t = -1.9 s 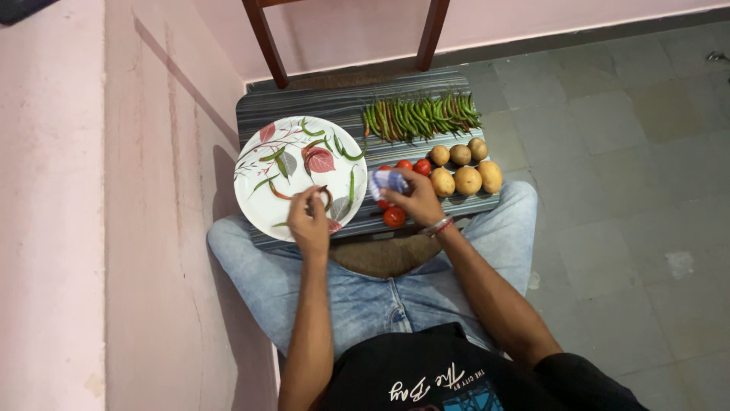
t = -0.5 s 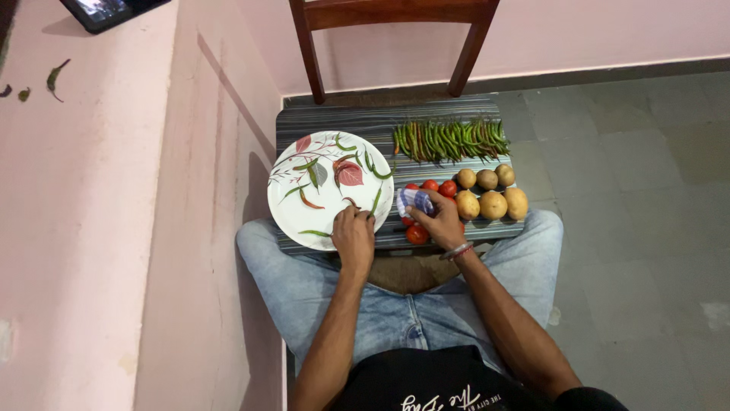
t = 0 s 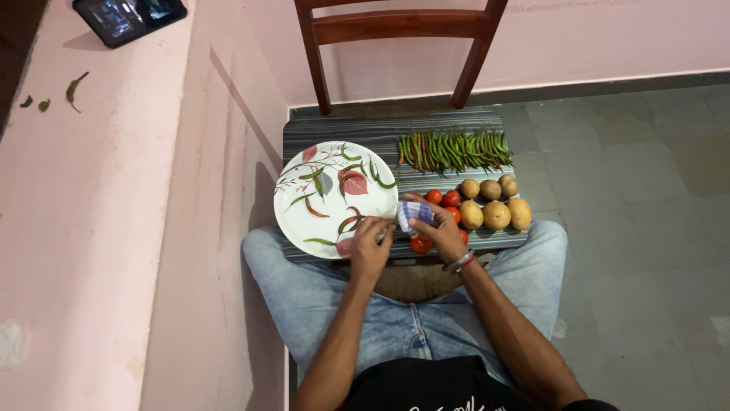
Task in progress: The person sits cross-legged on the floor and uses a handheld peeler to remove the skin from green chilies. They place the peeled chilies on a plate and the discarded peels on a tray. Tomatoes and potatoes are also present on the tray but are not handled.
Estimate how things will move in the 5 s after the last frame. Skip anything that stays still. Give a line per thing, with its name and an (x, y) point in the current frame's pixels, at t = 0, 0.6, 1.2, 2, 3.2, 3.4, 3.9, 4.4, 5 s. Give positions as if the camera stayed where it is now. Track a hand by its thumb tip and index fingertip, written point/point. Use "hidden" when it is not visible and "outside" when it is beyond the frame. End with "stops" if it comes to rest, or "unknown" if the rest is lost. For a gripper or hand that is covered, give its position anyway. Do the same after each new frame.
blue and white checked cloth: (414, 215) (412, 250) (415, 248) (430, 240) (418, 215) (404, 229) (409, 222) (403, 229) (400, 233)
green chili: (384, 233) (395, 235) (391, 246) (401, 247) (398, 230) (398, 215) (393, 232) hidden hidden
left hand: (393, 228)/(391, 220) (400, 237)/(404, 221) (401, 246)/(404, 238) (401, 253)/(407, 242) (394, 239)/(399, 226) (393, 237)/(399, 231) (389, 239)/(396, 228) (392, 239)/(399, 233) (386, 237)/(397, 230)
right hand: (411, 223)/(408, 201) (418, 256)/(407, 250) (417, 254)/(407, 252) (431, 246)/(426, 246) (416, 223)/(419, 201) (405, 238)/(404, 216) (408, 231)/(409, 210) (405, 236)/(402, 217) (404, 240)/(399, 221)

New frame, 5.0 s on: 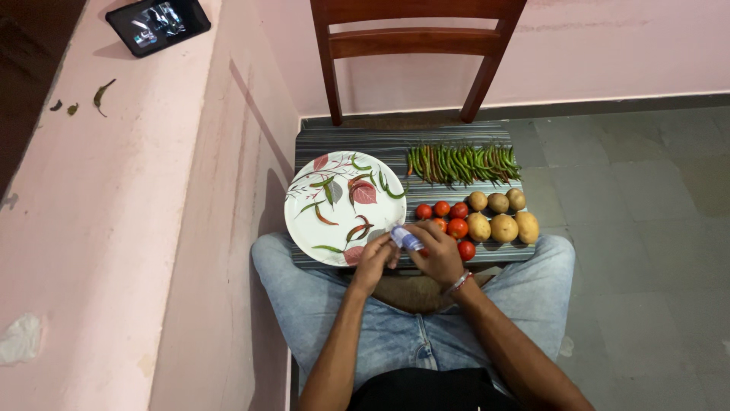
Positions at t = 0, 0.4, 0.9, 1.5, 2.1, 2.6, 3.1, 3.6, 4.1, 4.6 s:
blue and white checked cloth: (406, 239) (418, 229) (422, 223) (419, 229) (405, 238) (420, 231) (439, 213) (403, 230) (393, 229) (383, 226)
green chili: hidden hidden (402, 235) (401, 237) (395, 237) (389, 237) (397, 234) (402, 240) (403, 236) (513, 162)
left hand: (392, 243)/(402, 236) (390, 238)/(401, 227) (396, 243)/(403, 231) (396, 242)/(404, 234) (392, 238)/(404, 232) (384, 235)/(398, 225) (392, 240)/(401, 231) (401, 246)/(402, 238) (393, 242)/(394, 235) (366, 229)/(380, 229)
right hand: (410, 246)/(406, 227) (416, 236)/(419, 217) (422, 232)/(425, 212) (420, 236)/(420, 217) (410, 245)/(406, 227) (422, 237)/(424, 220) (435, 220)/(445, 201) (403, 243)/(410, 219) (417, 238)/(413, 229) (511, 153)/(516, 153)

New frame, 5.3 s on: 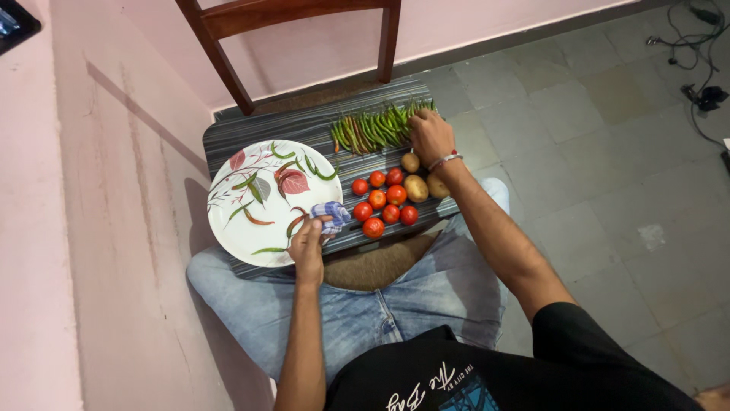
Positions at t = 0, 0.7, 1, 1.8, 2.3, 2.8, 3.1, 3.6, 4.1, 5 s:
blue and white checked cloth: (331, 217) (355, 210) (368, 203) (360, 208) (360, 205) (358, 217) (365, 199) (355, 217) (356, 214) (351, 221)
curved red chili: (281, 186) (281, 186) (281, 186) (335, 198) (341, 194) (348, 197) (354, 209) (351, 200) stops
left hand: (316, 222)/(328, 219) (353, 221)/(336, 199) (294, 198)/(282, 192) (336, 201)/(338, 195) (351, 217)/(358, 210) (352, 220)/(359, 216) (352, 219)/(356, 207) (346, 217)/(356, 213) (343, 215)/(353, 205) (340, 217)/(347, 200)
right hand: (415, 129)/(409, 124) (358, 215)/(356, 201) (369, 206)/(370, 201) (361, 217)/(361, 198) (362, 213)/(361, 193) (361, 224)/(358, 204) (368, 208)/(365, 186) (358, 225)/(355, 205) (360, 222)/(356, 202) (356, 227)/(353, 209)

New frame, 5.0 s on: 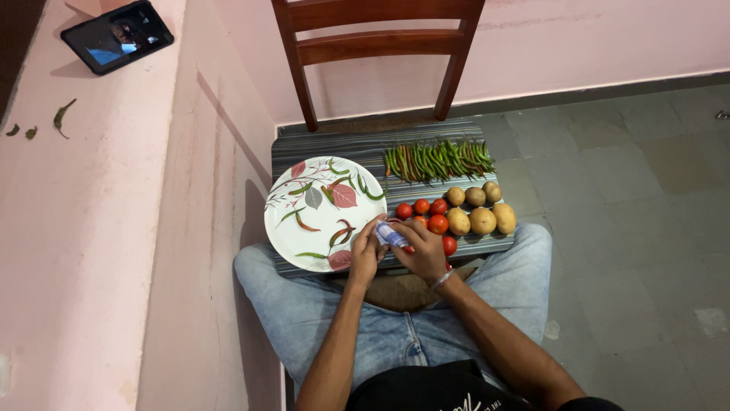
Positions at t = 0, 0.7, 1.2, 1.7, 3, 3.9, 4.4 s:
blue and white checked cloth: (390, 235) (410, 217) (400, 227) (396, 233) (408, 225) (407, 224) (398, 229)
right hand: (393, 242)/(394, 223) (410, 224)/(413, 206) (398, 233)/(404, 215) (397, 241)/(397, 221) (406, 233)/(410, 215) (405, 233)/(409, 213) (397, 236)/(400, 217)

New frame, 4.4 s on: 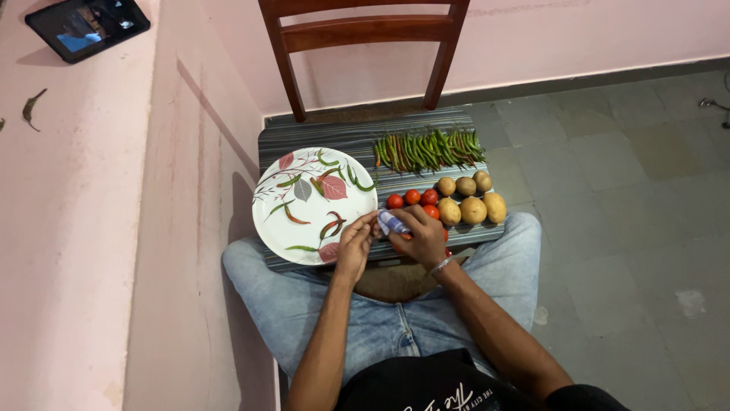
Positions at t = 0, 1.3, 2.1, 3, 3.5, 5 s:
blue and white checked cloth: (391, 223) (387, 232) (388, 233) (389, 230) (386, 239) (392, 228)
curved red chili: (375, 221) (373, 221) (386, 212) (380, 216) (379, 206) (385, 212)
left hand: (369, 225)/(380, 213) (374, 225)/(377, 209) (375, 234)/(379, 211) (382, 234)/(378, 207) (369, 224)/(371, 208) (377, 233)/(387, 233)
right hand: (390, 229)/(393, 211) (387, 238)/(388, 220) (387, 242)/(387, 221) (388, 238)/(389, 219) (388, 246)/(388, 226) (395, 236)/(393, 216)

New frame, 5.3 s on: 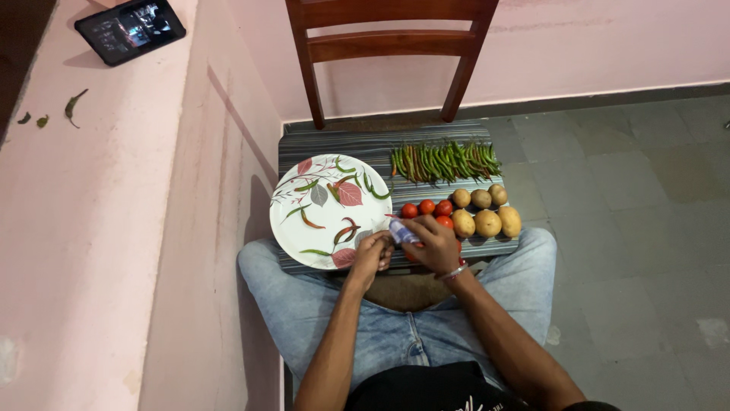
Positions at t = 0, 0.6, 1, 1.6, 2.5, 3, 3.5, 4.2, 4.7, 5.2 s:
left hand: (387, 239)/(397, 238) (386, 238)/(395, 238) (382, 236)/(393, 233) (385, 237)/(395, 235) (383, 232)/(392, 236) (386, 235)/(396, 237) (385, 235)/(396, 229) (385, 238)/(394, 230) (390, 238)/(393, 223) (393, 247)/(401, 230)

